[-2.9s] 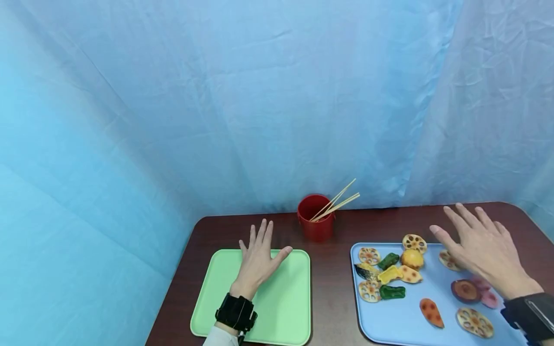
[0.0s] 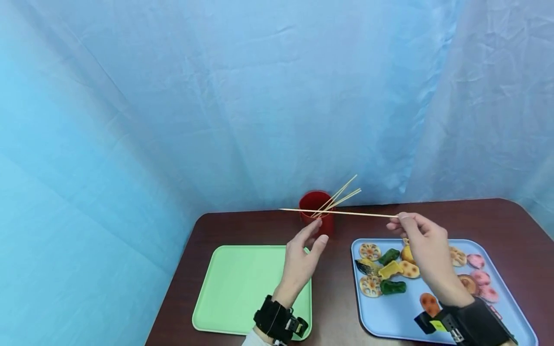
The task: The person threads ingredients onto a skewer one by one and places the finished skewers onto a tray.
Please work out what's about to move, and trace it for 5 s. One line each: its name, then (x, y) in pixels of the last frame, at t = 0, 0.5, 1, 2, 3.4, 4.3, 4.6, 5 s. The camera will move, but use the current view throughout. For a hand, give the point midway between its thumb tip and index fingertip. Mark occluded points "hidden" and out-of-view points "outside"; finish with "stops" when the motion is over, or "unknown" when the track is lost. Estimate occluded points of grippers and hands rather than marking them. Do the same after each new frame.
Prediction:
bamboo skewer: (339, 212) (311, 229) (298, 231) (318, 242) (320, 249) (335, 261) stops
lotus root slice: (370, 286) (370, 286) (370, 286) (369, 285) (376, 261) (380, 236) stops
left hand: (325, 227) (331, 225) (317, 236) (313, 253) (313, 261) (319, 273) stops
right hand: (396, 216) (367, 235) (370, 255) (367, 286) (369, 255) (383, 228) stops

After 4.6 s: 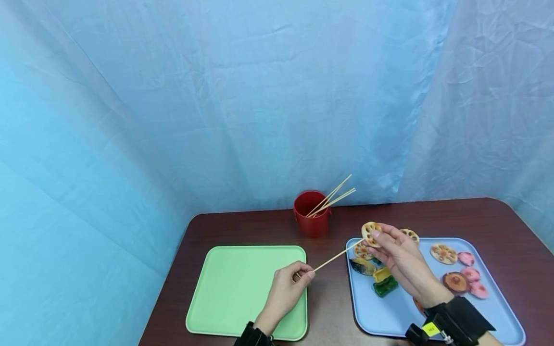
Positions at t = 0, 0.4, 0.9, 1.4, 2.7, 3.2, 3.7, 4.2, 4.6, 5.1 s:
bamboo skewer: (330, 260) (330, 260) (331, 259) (336, 255) (352, 245) (352, 245) (337, 248) (333, 249) stops
lotus root slice: (372, 234) (372, 233) (370, 232) (361, 234) (347, 247) (345, 251) (335, 252) (329, 254) stops
left hand: (316, 272) (315, 273) (317, 271) (324, 266) (339, 260) (341, 261) (330, 262) (324, 264) stops
right hand: (374, 228) (374, 227) (373, 225) (365, 228) (351, 241) (347, 247) (359, 243) (360, 263) stops

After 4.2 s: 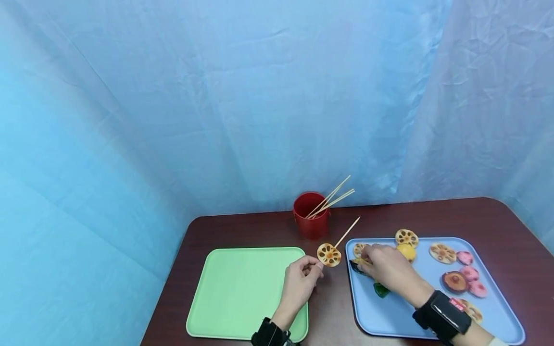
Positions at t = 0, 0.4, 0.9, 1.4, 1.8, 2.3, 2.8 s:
yellow pumpkin wedge with dark rind: (357, 265) (357, 265) (360, 265) (361, 254) (366, 241) (371, 230) (371, 225)
right hand: (360, 263) (360, 265) (361, 267) (362, 258) (368, 236) (375, 223) (374, 218)

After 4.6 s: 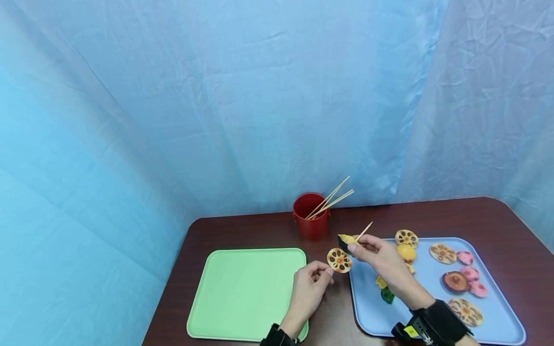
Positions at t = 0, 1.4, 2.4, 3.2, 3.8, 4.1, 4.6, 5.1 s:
bamboo skewer: (343, 256) (329, 255) (329, 255) (328, 258) (330, 260) stops
lotus root slice: (339, 260) (324, 260) (324, 261) (325, 263) (326, 266) stops
yellow pumpkin wedge with dark rind: (349, 244) (335, 246) (335, 246) (335, 249) (337, 251) stops
lotus root slice: hidden (362, 251) (364, 251) (371, 238) (373, 225) (370, 223) (364, 225) (357, 233)
left hand: (335, 271) (320, 271) (320, 271) (320, 273) stops
right hand: (350, 242) (363, 252) (363, 248) (371, 231) (375, 217) (373, 215) (368, 217) (360, 225)

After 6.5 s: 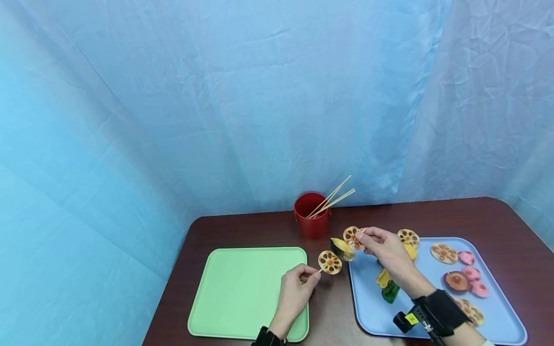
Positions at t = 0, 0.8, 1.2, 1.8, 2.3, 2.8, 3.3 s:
bamboo skewer: (335, 258) (291, 252) (259, 254) (226, 269) (213, 289) stops
lotus root slice: (330, 262) (286, 256) (256, 258) (225, 274) (213, 288) (211, 286) hidden
yellow pumpkin wedge with dark rind: (343, 249) (298, 244) (265, 243) (229, 256) (218, 271) (215, 271) hidden
lotus root slice: (353, 237) (310, 233) (273, 230) (233, 242) (222, 257) (217, 257) (216, 254)
left hand: (321, 272) (281, 264) (254, 268) (226, 285) (214, 301) (212, 299) (236, 260)

